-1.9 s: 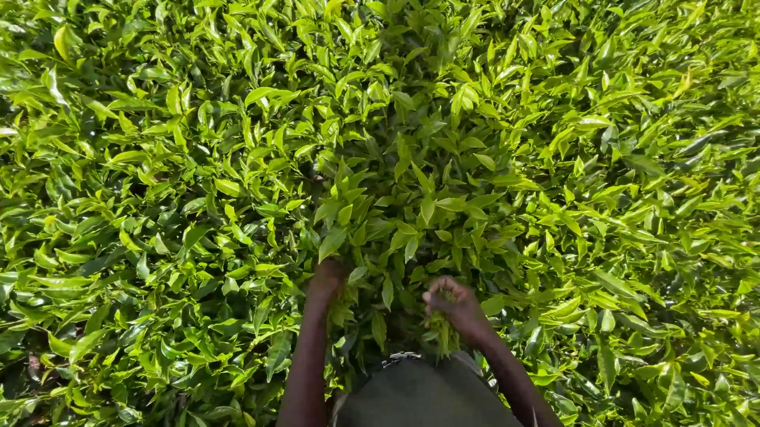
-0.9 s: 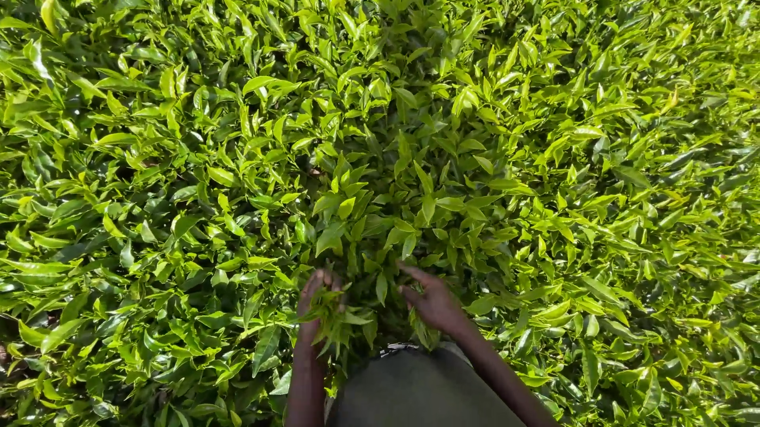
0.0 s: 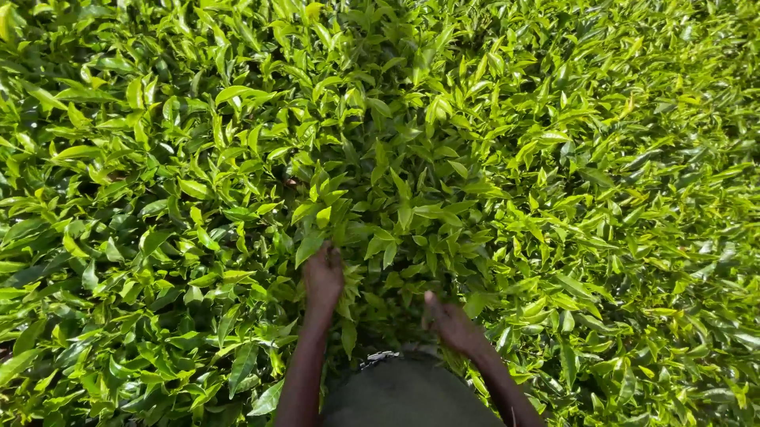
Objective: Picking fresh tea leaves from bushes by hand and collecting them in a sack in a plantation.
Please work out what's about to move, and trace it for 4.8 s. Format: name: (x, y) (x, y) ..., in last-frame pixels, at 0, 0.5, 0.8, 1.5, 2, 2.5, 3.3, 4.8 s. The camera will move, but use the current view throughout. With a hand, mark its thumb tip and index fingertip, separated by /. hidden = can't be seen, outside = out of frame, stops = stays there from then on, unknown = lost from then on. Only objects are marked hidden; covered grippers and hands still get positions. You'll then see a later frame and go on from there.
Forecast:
bunch of plucked tea leaves: (348, 292) (356, 318) (375, 311) (385, 316) (367, 334) (310, 373) (304, 356) (419, 308)
bunch of plucked tea leaves: (444, 339) (491, 356) (488, 325) (513, 361) (442, 347) (407, 329) (380, 321) (484, 258)
left hand: (335, 250)/(337, 244) (335, 281)/(344, 280) (357, 269)/(365, 283) (411, 281)/(392, 284) (375, 284)/(382, 289) (321, 320)/(331, 320) (325, 311)/(334, 314) (433, 282)/(432, 289)
right hand: (430, 294)/(426, 330) (507, 315)/(487, 327) (488, 283)/(478, 290) (490, 304)/(485, 328) (431, 307)/(424, 296) (427, 300)/(435, 293) (379, 284)/(381, 292) (495, 230)/(484, 240)

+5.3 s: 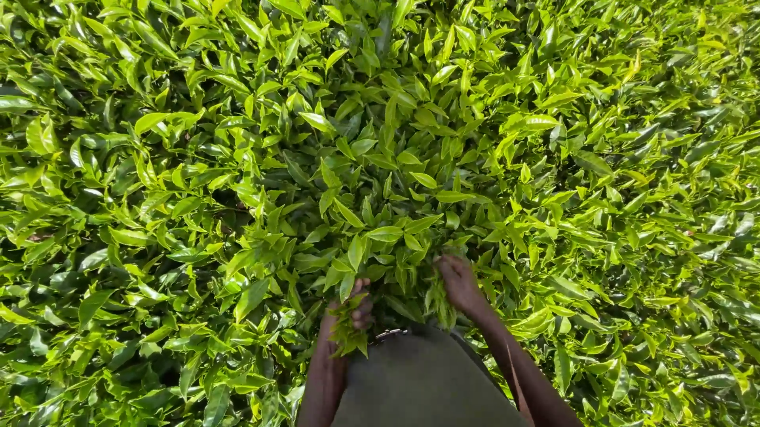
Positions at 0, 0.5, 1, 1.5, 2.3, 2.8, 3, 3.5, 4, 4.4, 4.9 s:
bunch of plucked tea leaves: (349, 326) (327, 347) (330, 336) (323, 336) (352, 319) (351, 323) (343, 324) (331, 331) (340, 324) (330, 322) (334, 333)
bunch of plucked tea leaves: (441, 299) (401, 326) (394, 302) (412, 297) (409, 301) (419, 280) (420, 279) (399, 275) (425, 296) (382, 304) (485, 300)
left hand: (362, 287)/(369, 286) (337, 297)/(347, 290) (334, 287)/(326, 279) (325, 285)/(323, 280) (351, 282)/(356, 285) (347, 276)/(363, 286) (322, 283)/(339, 302) (309, 283)/(324, 304) (318, 287)/(331, 288) (315, 277)/(328, 278) (319, 291)/(330, 287)
right hand: (443, 256)/(436, 272) (400, 289)/(407, 303) (397, 264)/(401, 284) (423, 239)/(409, 269) (405, 259)/(400, 269) (410, 240)/(410, 230) (408, 230)/(410, 252) (391, 227)/(394, 212) (434, 224)/(420, 262) (349, 270)/(350, 267) (442, 256)/(422, 254)

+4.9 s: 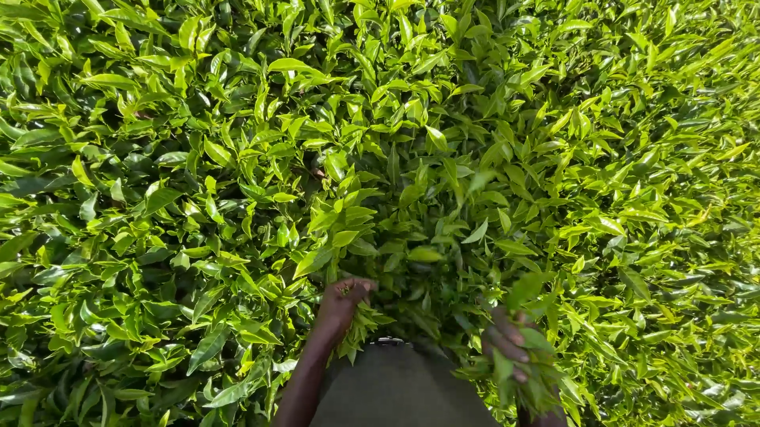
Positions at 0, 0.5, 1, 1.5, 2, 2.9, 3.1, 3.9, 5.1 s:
bunch of plucked tea leaves: (362, 325) (386, 312) (386, 314) (396, 294) (359, 325) (370, 305) (368, 309) (342, 301) (320, 325)
bunch of plucked tea leaves: (522, 358) (459, 336) (442, 295) (451, 307) (447, 313) (498, 364) (433, 315) (399, 297) (384, 296)
left hand: (366, 280)/(374, 281) (397, 270)/(393, 290) (395, 273)/(389, 287) (396, 249)/(394, 267) (342, 274)/(348, 293) (375, 274)/(365, 285) (387, 268)/(369, 276) (329, 247)/(352, 267) (313, 273)/(318, 262)
right hand: (499, 301)/(472, 290) (448, 294)/(438, 299) (447, 241)/(436, 245) (446, 263)/(441, 242) (439, 268)/(436, 271) (466, 330)/(436, 328) (414, 263)/(402, 255) (397, 229)/(394, 263) (361, 258)/(357, 264)

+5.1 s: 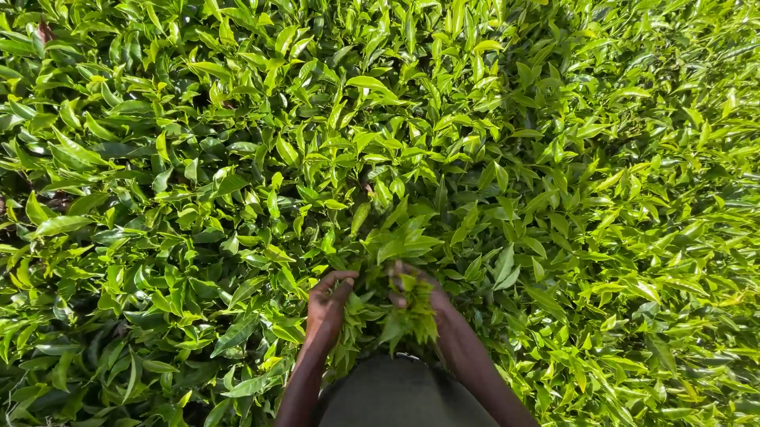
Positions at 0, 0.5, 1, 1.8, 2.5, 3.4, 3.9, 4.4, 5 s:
bunch of plucked tea leaves: (349, 330) (344, 323) (346, 324) (345, 297) (321, 308) (357, 263) (378, 247) (397, 234) (390, 258)
bunch of plucked tea leaves: (411, 313) (394, 282) (390, 249) (405, 296) (467, 363) (449, 294) (449, 317) (464, 317) (456, 270)
left hand: (351, 278)/(357, 268) (345, 274)/(349, 266) (347, 283)/(353, 279) (348, 254)/(352, 248) (321, 268)/(327, 261) (356, 222)/(363, 220) (400, 218)/(394, 226) (411, 186)/(403, 207) (389, 212)/(397, 217)
right hand: (395, 273)/(389, 277) (394, 245)/(381, 240) (400, 232)/(393, 244) (384, 254)/(397, 221) (421, 333)/(411, 337) (473, 220)/(445, 266) (445, 268)/(430, 267) (492, 259)/(452, 286) (464, 222)/(455, 238)

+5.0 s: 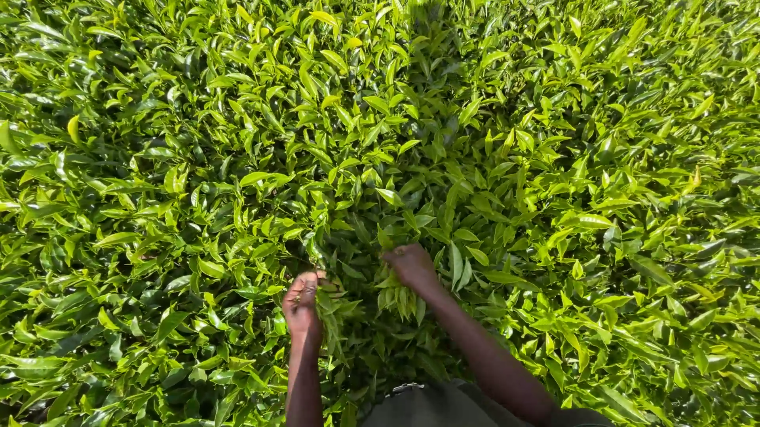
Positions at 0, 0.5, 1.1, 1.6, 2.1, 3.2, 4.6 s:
bunch of plucked tea leaves: (331, 316) (343, 361) (348, 371) (344, 373) (342, 367) (343, 365) (332, 382)
bunch of plucked tea leaves: (401, 294) (408, 300) (401, 266) (404, 264) (404, 246) (404, 243) (432, 343)
left hand: (310, 276)/(321, 276) (322, 315)/(337, 311) (331, 324)/(344, 330) (330, 324)/(340, 326) (330, 322)/(342, 324) (329, 323)/(340, 322) (314, 348)/(326, 346)
right hand: (386, 249)/(387, 265) (388, 263)/(389, 269) (411, 233)/(400, 232) (415, 227)/(423, 226) (407, 224)/(409, 220) (416, 236)/(408, 234) (387, 299)/(367, 307)

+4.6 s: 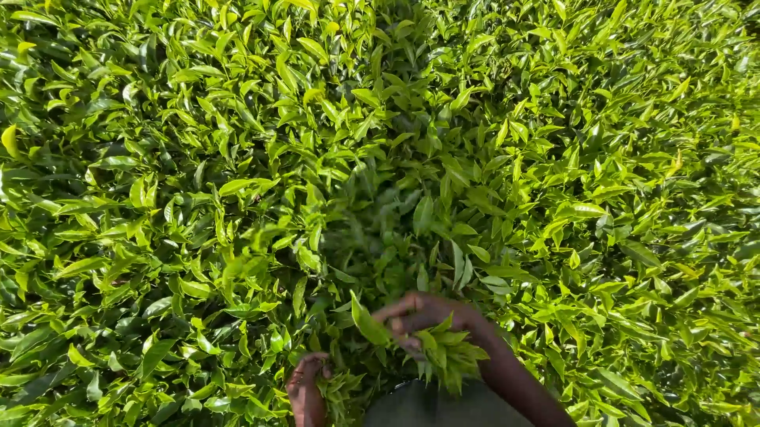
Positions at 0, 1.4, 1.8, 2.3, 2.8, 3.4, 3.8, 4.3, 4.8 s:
bunch of plucked tea leaves: (340, 394) (347, 393) (338, 398) (351, 368) (350, 382) (336, 385) (341, 373) (341, 385) (347, 386)
bunch of plucked tea leaves: (449, 353) (448, 236) (449, 251) (439, 258) (435, 278) (458, 283) (494, 362) (410, 248) (392, 224)
left hand: (317, 361)/(329, 357) (320, 356)/(335, 354) (309, 369)/(321, 361) (323, 335)/(339, 331) (325, 350)/(338, 346) (308, 355)/(322, 348) (316, 350)/(328, 344) (312, 357)/(327, 349) (317, 354)/(331, 348)
right hand: (398, 312)/(376, 320) (462, 193)/(456, 205) (447, 207)/(440, 216) (436, 223)/(429, 216) (424, 242)/(424, 238) (438, 247)/(430, 256) (423, 347)/(429, 344) (404, 209)/(404, 210) (389, 182)/(395, 183)

